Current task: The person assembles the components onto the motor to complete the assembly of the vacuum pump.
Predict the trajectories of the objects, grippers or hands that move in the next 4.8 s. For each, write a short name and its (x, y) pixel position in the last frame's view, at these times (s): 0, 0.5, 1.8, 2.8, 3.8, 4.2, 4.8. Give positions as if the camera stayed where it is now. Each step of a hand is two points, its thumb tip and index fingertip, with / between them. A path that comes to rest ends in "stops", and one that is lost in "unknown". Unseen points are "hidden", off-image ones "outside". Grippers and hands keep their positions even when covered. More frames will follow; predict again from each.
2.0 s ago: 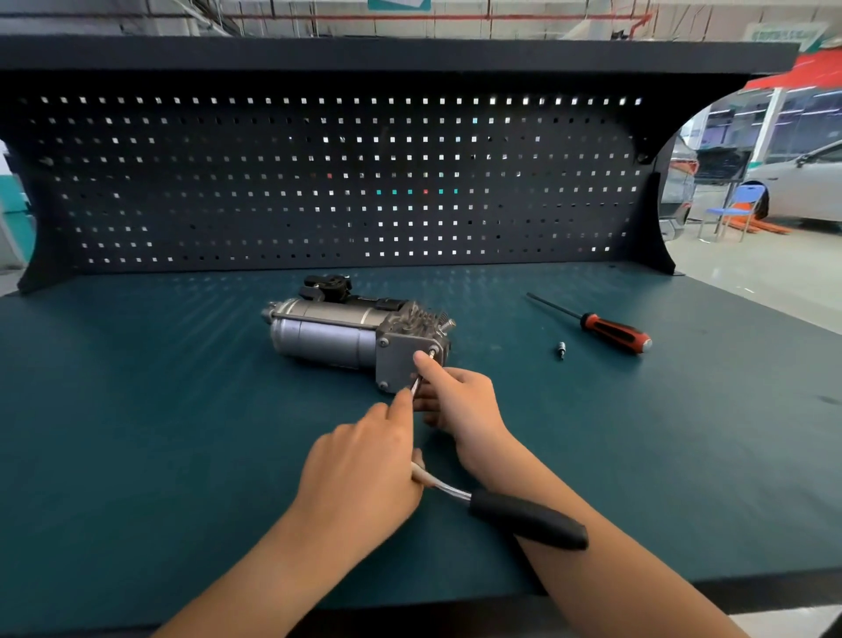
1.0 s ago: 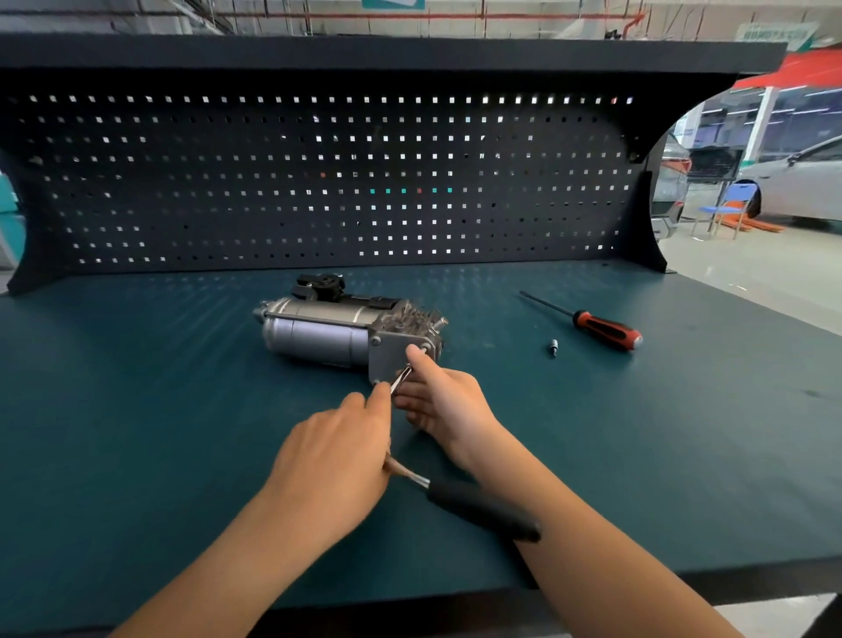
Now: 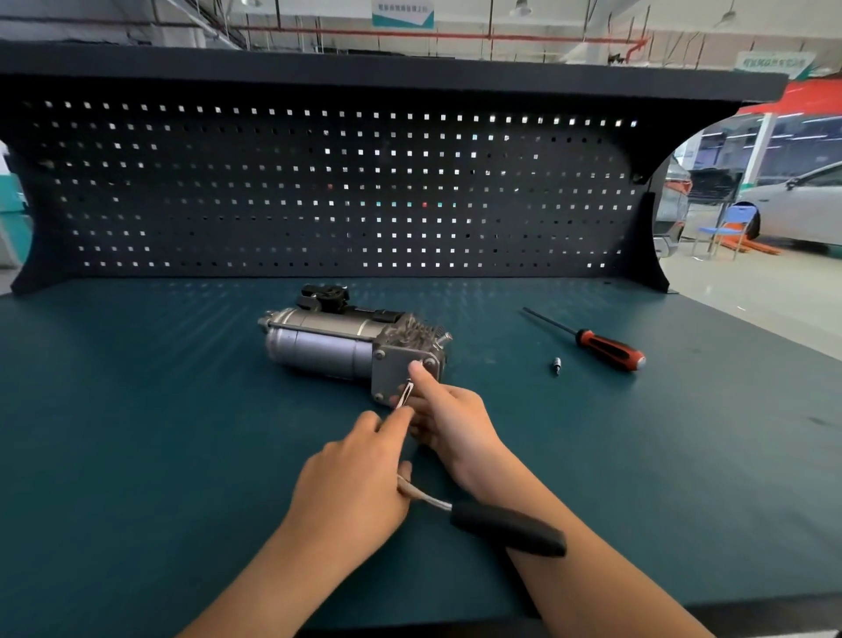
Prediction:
ratchet wrench with black handle and extension: (421, 496) (328, 437) (380, 416) (301, 425) (300, 405) (313, 419) (326, 420)
left hand: (416, 440)/(420, 385) (389, 436)/(405, 397) (418, 412)/(426, 396) (378, 400)/(403, 402) (377, 424)/(392, 378) (404, 441)/(430, 405) (388, 439)/(424, 401)
right hand: (403, 366)/(397, 397) (398, 373)/(390, 392) (409, 365)/(401, 388) (406, 368)/(393, 391) (421, 392)/(438, 332) (407, 395)/(428, 327) (413, 392)/(427, 329)

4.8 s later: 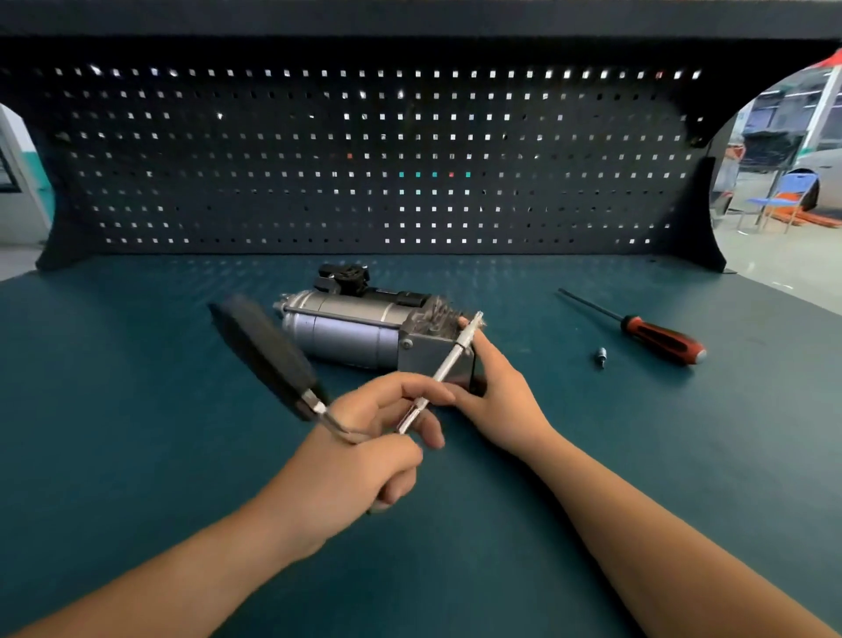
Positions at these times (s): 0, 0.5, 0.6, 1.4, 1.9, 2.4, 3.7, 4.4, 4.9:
ratchet wrench with black handle and extension: (341, 430) (168, 456) (167, 450) (176, 468) (263, 496) (180, 404) (152, 479) (259, 471) (255, 474)
silver vacuum pump motor assembly: (375, 326) (365, 337) stops
left hand: (413, 451)/(457, 412) (267, 458)/(303, 419) (269, 461)/(305, 421) (250, 493)/(284, 432) (285, 480)/(296, 402) (291, 420)/(322, 381) (271, 524)/(320, 467) (350, 472)/(382, 433) (341, 466)/(370, 428)
right hand: (439, 386)/(455, 316) (408, 387)/(425, 322) (407, 387)/(428, 323) (397, 397)/(426, 320) (401, 401)/(428, 320) (403, 401)/(427, 320) (406, 402)/(449, 324) (410, 394)/(445, 328) (408, 392)/(445, 326)

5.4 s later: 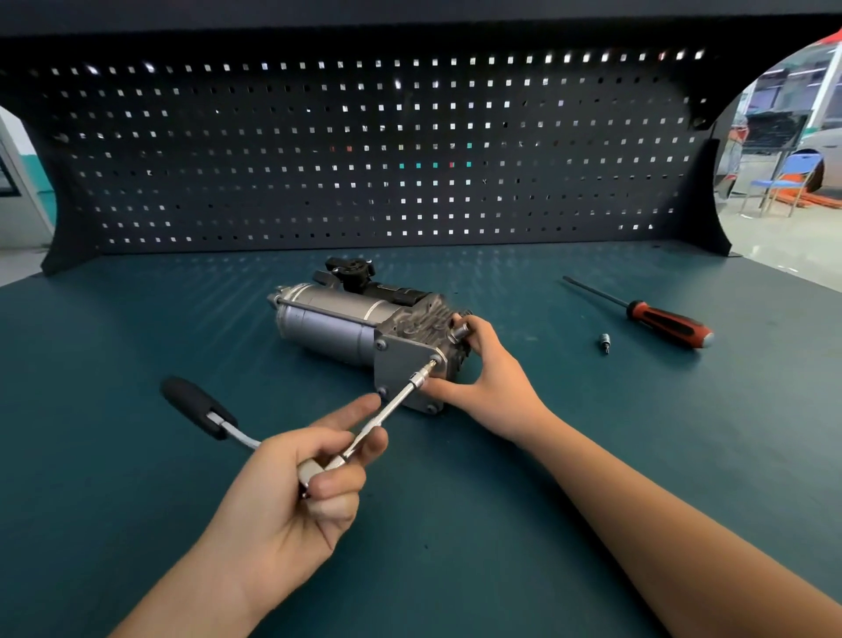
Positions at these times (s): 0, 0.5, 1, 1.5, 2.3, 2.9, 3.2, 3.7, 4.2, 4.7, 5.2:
ratchet wrench with black handle and extension: (253, 445) (249, 430) (271, 454) (283, 471) (277, 473) (205, 478) (241, 475) (246, 473) (249, 478) (243, 478) (241, 488)
left hand: (374, 440)/(395, 397) (354, 423)/(380, 400) (178, 369)/(210, 377) (208, 373)/(198, 411) (209, 386)/(197, 421) (134, 354)/(127, 399) (179, 345)/(167, 392) (187, 346)/(174, 396) (202, 341)/(184, 396) (213, 358)/(175, 409) (205, 352)/(189, 401)
right hand: (416, 383)/(451, 314) (396, 384)/(417, 293) (386, 386)/(387, 350) (403, 395)/(451, 307) (428, 373)/(487, 287) (403, 370)/(423, 335) (311, 446)/(303, 423) (320, 445)/(321, 433) (378, 387)/(382, 341) (402, 385)/(433, 338) (442, 338)/(435, 341)

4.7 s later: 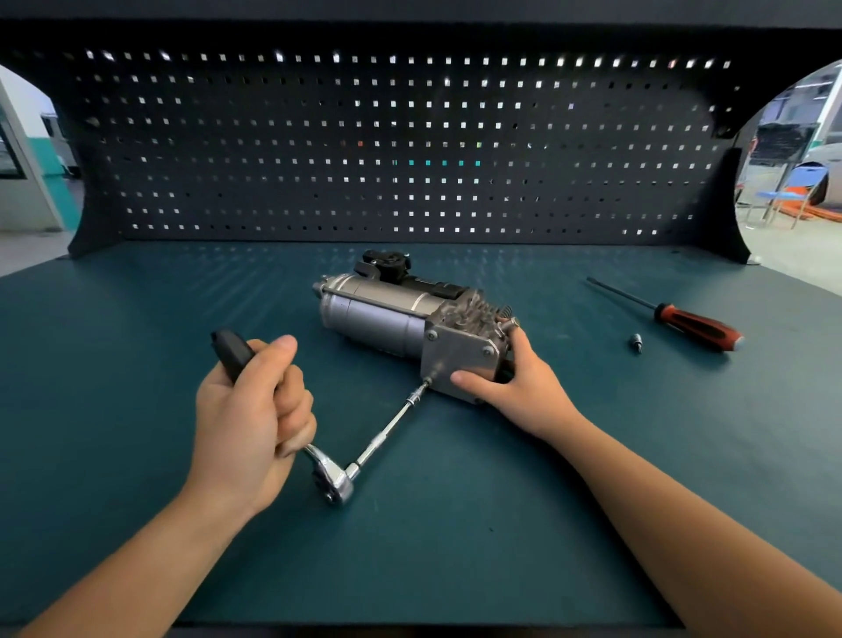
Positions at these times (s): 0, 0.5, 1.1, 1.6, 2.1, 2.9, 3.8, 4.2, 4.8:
ratchet wrench with black handle and extension: (317, 455) (312, 465) (356, 456) (346, 464) (341, 463) (347, 465) (193, 462) (195, 456) (171, 470)
silver vacuum pump motor assembly: (414, 320) (413, 321) (414, 320) (414, 319) (414, 320) (412, 318) (459, 306) (468, 299) (436, 321)
left hand: (284, 340)/(260, 386) (275, 334)/(267, 380) (311, 329)/(303, 374) (296, 337)/(291, 386) (281, 345)/(281, 387) (299, 361)/(286, 397) (163, 357)/(160, 377) (168, 359)/(178, 368) (151, 358)/(154, 377)
right hand: (449, 375)/(479, 331) (490, 330)/(479, 334) (491, 328)/(480, 337) (491, 327)/(481, 332) (491, 327)/(480, 341) (477, 347)/(486, 321) (561, 316)/(583, 275) (367, 304)/(400, 271) (438, 357)/(430, 309)

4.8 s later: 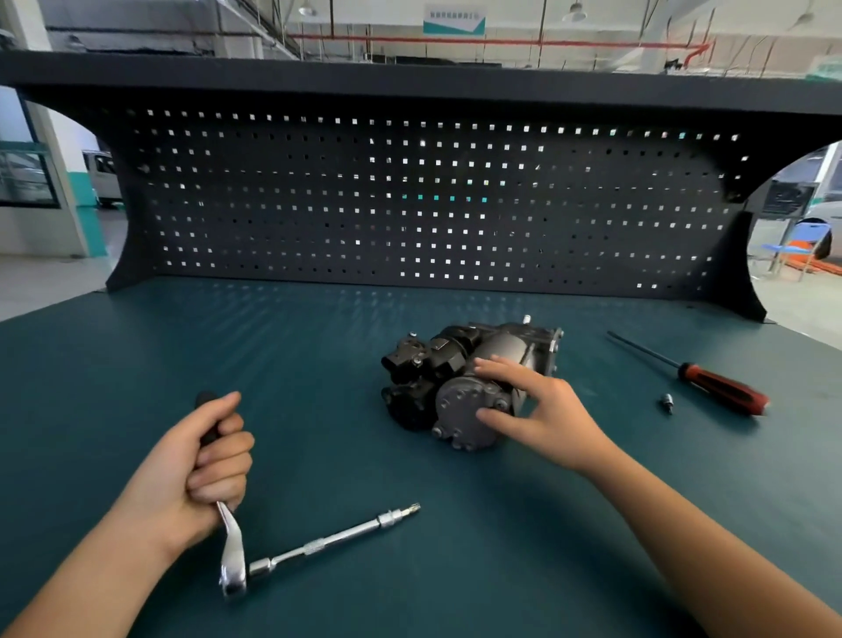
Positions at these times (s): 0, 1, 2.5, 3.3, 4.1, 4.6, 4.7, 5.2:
ratchet wrench with black handle and extension: (230, 526) (393, 535) (389, 509) (296, 522) (311, 494) (302, 482) (311, 484) (307, 498)
left hand: (227, 416)/(213, 429) (280, 404)/(316, 475) (316, 401)/(312, 445) (251, 383)/(237, 429) (262, 390)/(262, 429) (266, 367)/(260, 407) (291, 346)/(275, 390) (251, 396)/(256, 432)
right hand: (473, 413)/(466, 365) (492, 415)/(473, 419) (494, 414)/(475, 429) (393, 459)/(394, 476) (406, 458)/(401, 466) (469, 431)/(491, 350) (462, 428)/(488, 352) (468, 428)/(484, 359)

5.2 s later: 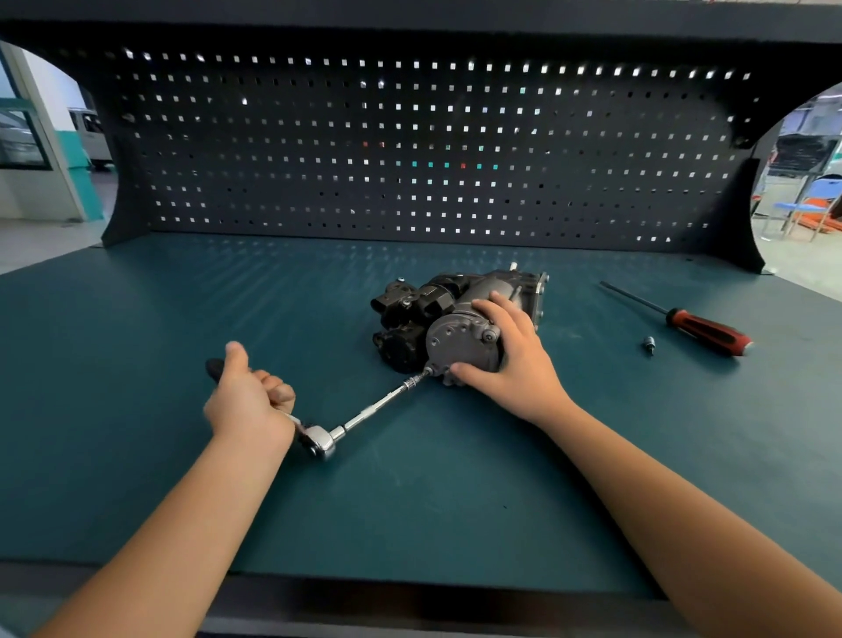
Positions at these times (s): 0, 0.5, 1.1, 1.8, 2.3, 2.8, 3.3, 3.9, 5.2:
ratchet wrench with black handle and extension: (299, 426) (312, 428) (349, 433) (475, 425) (331, 418) (340, 429) (474, 423) (324, 444) (320, 438)
left hand: (241, 333)/(247, 364) (273, 328)/(256, 361) (360, 323)/(322, 362) (520, 427)/(498, 448) (272, 306)/(269, 353) (306, 325)/(285, 362) (512, 417)/(473, 436) (264, 346)/(262, 389) (277, 350)/(262, 382)
right hand: (452, 365)/(469, 300) (449, 368)/(466, 307) (459, 368)/(472, 304) (460, 363)/(473, 302) (458, 346)/(471, 299) (450, 338)/(459, 306) (452, 341)/(459, 310) (453, 327)/(459, 299) (456, 324)/(456, 301)

